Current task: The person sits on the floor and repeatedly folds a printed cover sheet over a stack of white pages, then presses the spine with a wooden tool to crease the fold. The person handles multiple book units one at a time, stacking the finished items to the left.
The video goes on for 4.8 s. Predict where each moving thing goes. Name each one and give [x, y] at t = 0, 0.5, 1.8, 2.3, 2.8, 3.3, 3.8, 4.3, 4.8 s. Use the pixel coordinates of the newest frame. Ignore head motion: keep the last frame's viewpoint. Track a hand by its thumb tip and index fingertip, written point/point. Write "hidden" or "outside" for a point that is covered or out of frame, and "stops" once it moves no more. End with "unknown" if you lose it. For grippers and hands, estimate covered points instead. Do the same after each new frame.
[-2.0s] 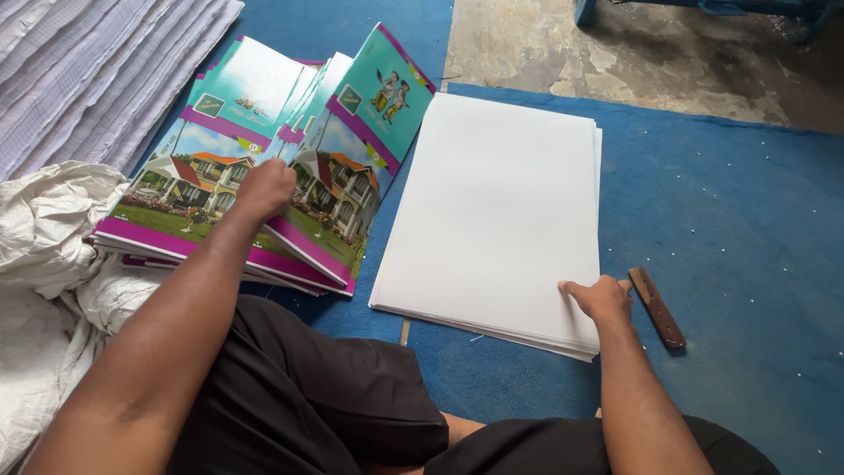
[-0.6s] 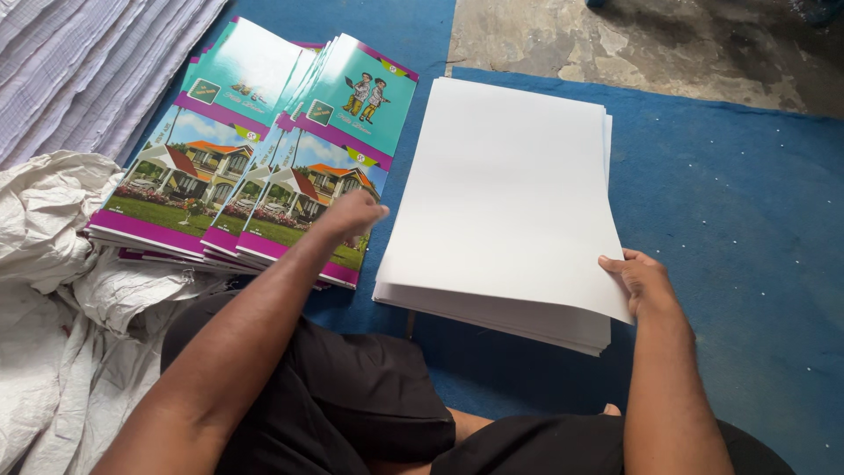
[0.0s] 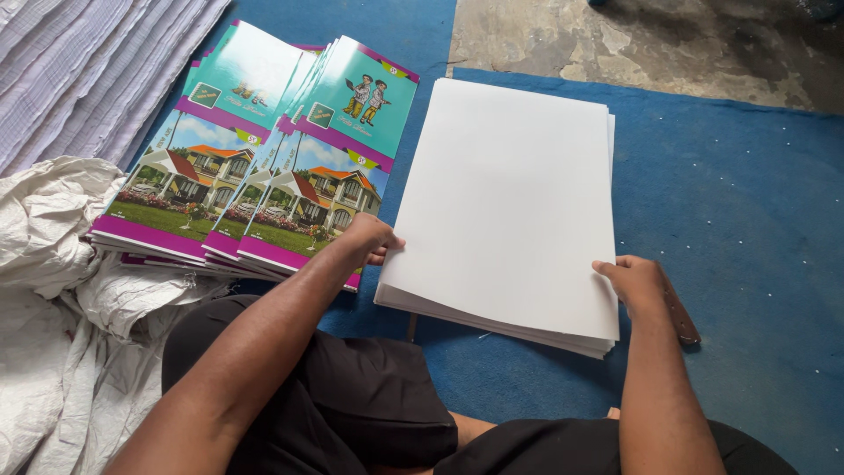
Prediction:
teal and purple printed cover sheet: [506, 203] [521, 208] [519, 180] [501, 172] [503, 176] [502, 182] stops
left hand: [401, 241]/[396, 239] [415, 253]/[404, 224] [452, 220]/[444, 228] [452, 212]/[448, 223] [451, 219]/[432, 213] [433, 225]/[426, 214] [428, 221]/[428, 214] [441, 216]/[449, 211] [461, 262]/[461, 230]
right hand: [593, 266]/[605, 266] [610, 265]/[636, 235] [491, 224]/[500, 193] [473, 208]/[474, 187] [494, 195]/[519, 165] [486, 202]/[512, 172] [484, 204]/[510, 175] [483, 204]/[508, 177] [490, 211]/[521, 172]

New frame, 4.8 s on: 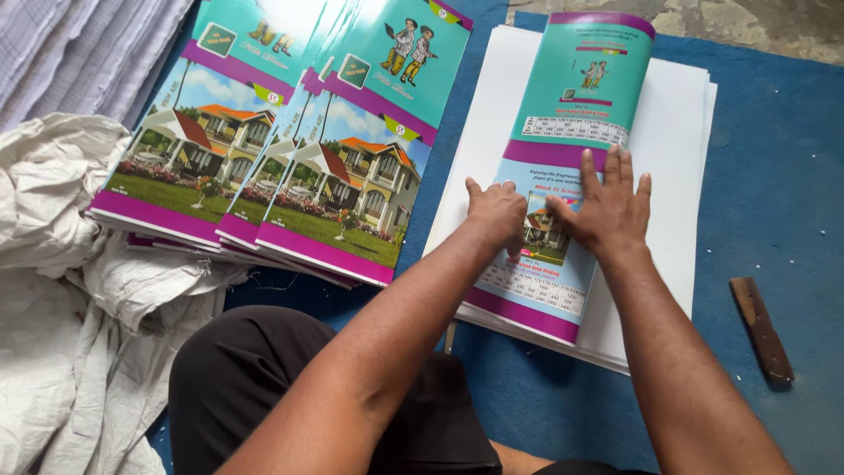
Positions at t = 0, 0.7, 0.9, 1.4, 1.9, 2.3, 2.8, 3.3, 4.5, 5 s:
flat brown wooden creasing tool: [761, 331] [761, 331] [761, 331] [760, 323] [759, 316] [732, 246] [618, 221] [622, 168] [637, 89] [646, 71]
left hand: [511, 259]/[511, 220] [513, 257]/[514, 216] [512, 258]/[526, 195] [510, 255]/[534, 202] [509, 254]/[530, 199] [509, 251]/[537, 193] [514, 260]/[541, 192] [511, 260]/[541, 192] [518, 237]/[535, 190] [517, 233]/[529, 190]
right hand: [549, 200]/[591, 152] [548, 206]/[589, 164] [553, 204]/[585, 168] [670, 224]/[685, 210] [753, 326]/[770, 311] [717, 254]/[714, 242] [615, 233]/[594, 207] [623, 182]/[608, 154] [636, 107]/[642, 78] [644, 88]/[659, 62]

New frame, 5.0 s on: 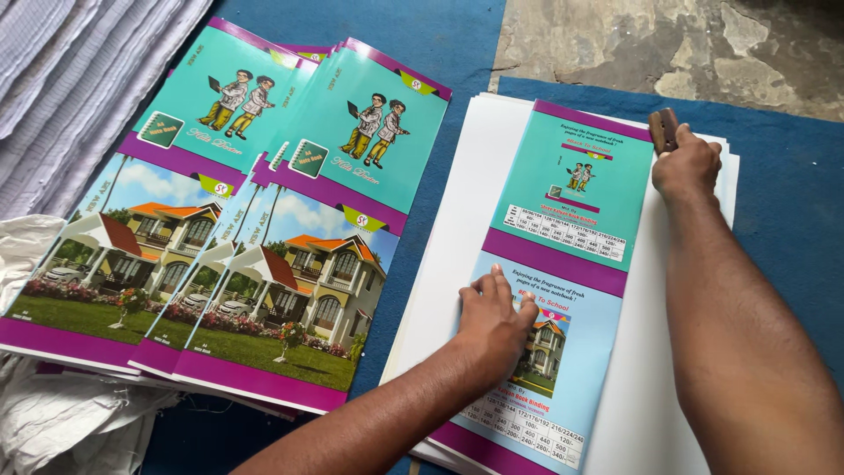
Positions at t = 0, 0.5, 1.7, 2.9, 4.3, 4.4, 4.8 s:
teal and purple printed cover sheet: [550, 270] [556, 272] [559, 266] [555, 264] [534, 281] [518, 271] [504, 257]
flat brown wooden creasing tool: [669, 145] [661, 183] [654, 384] outside outside outside outside
left hand: [510, 348]/[526, 292] [509, 347]/[535, 288] [506, 342]/[538, 282] [496, 348]/[520, 304] [554, 428]/[525, 352] [523, 400]/[506, 344] [495, 360]/[490, 314]
right hand: [668, 156]/[685, 126] [651, 190]/[656, 155] [634, 327]/[615, 291] [617, 466]/[580, 440] [795, 443]/[837, 417] [738, 427]/[797, 398] [671, 433]/[722, 432]

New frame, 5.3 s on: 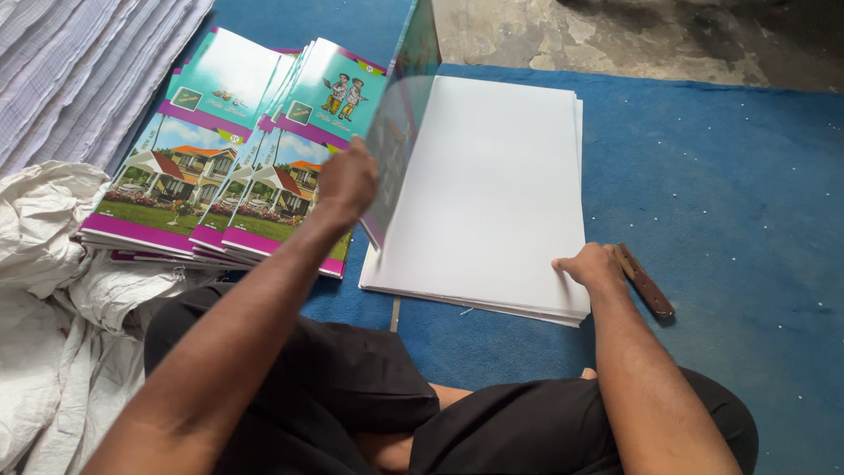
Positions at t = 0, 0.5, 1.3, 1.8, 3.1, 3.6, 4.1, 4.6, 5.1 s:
teal and purple printed cover sheet: [398, 125] [332, 143] [311, 152] [320, 138] stops
teal and purple printed cover sheet: [483, 191] [483, 191] [483, 191] [485, 181] [497, 187] [504, 185] [482, 148] [467, 143] [471, 154]
left hand: [365, 156]/[355, 148] [257, 176]/[260, 173] [260, 208]/[237, 193] [357, 207]/[345, 192] [417, 241]/[412, 213] [414, 237]/[422, 211] [447, 204]/[442, 212] [436, 208]/[433, 217] [427, 213]/[418, 200]
right hand: [552, 264]/[582, 261] [552, 263]/[581, 259] [556, 265]/[582, 261] [577, 231]/[589, 237] [548, 219]/[580, 216] [497, 209]/[524, 203] [459, 223]/[469, 206] [477, 186]/[507, 157] [469, 197]/[500, 163]

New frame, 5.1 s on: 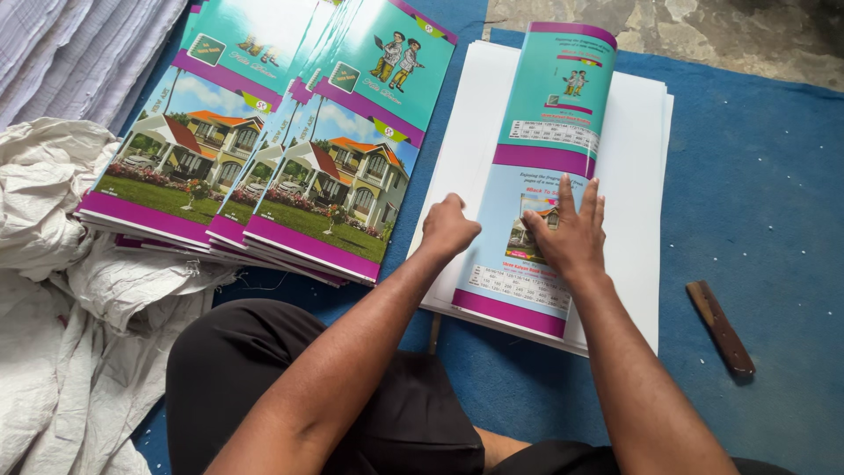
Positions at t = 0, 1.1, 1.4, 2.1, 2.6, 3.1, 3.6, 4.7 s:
teal and purple printed cover sheet: [541, 172] [538, 175] [539, 176] [537, 178] [533, 177] [530, 184] stops
flat brown wooden creasing tool: [720, 329] [720, 329] [720, 329] [720, 329] [720, 329] [720, 329] [720, 329] [700, 279]
left hand: [471, 225]/[461, 208] [460, 224]/[456, 209] [459, 225]/[455, 211] [465, 222]/[471, 213] [487, 246]/[482, 229] [483, 243]/[485, 225] [487, 247]/[502, 229] [499, 276]/[505, 218]
right hand: [524, 215]/[565, 177] [516, 215]/[558, 181] [516, 216]/[557, 181] [513, 215]/[555, 182] [536, 204]/[551, 179] [532, 216]/[554, 191] [562, 204]/[573, 188] [693, 290]/[697, 276]

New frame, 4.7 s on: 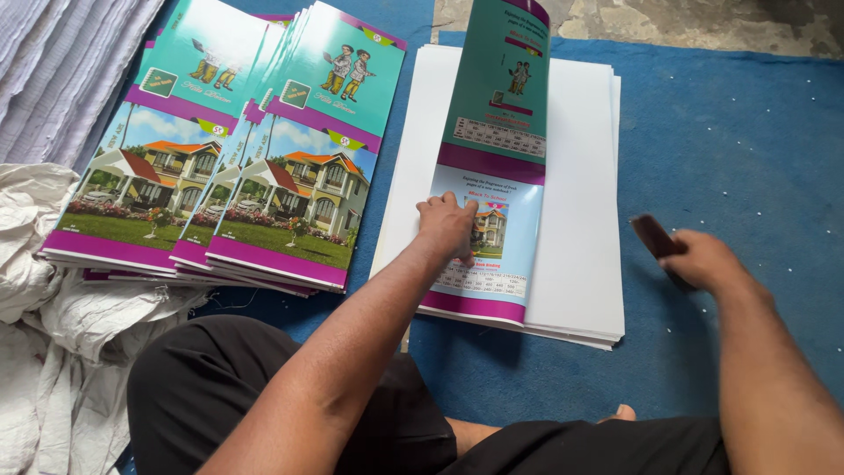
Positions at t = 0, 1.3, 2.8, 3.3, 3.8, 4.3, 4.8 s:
flat brown wooden creasing tool: [665, 251] [537, 140] [546, 88] [543, 127] [543, 198] [543, 267] [547, 307]
left hand: [469, 267]/[471, 210] [461, 261]/[478, 199] [463, 234]/[475, 197] [468, 252]/[482, 192] [470, 256]/[472, 190] [472, 261]/[467, 195] [470, 261]/[465, 199]
right hand: [661, 262]/[664, 248] [550, 163]/[534, 139] [555, 110]/[555, 85] [553, 146]/[544, 124] [551, 207]/[533, 189] [550, 267]/[525, 255] [549, 293]/[525, 290]

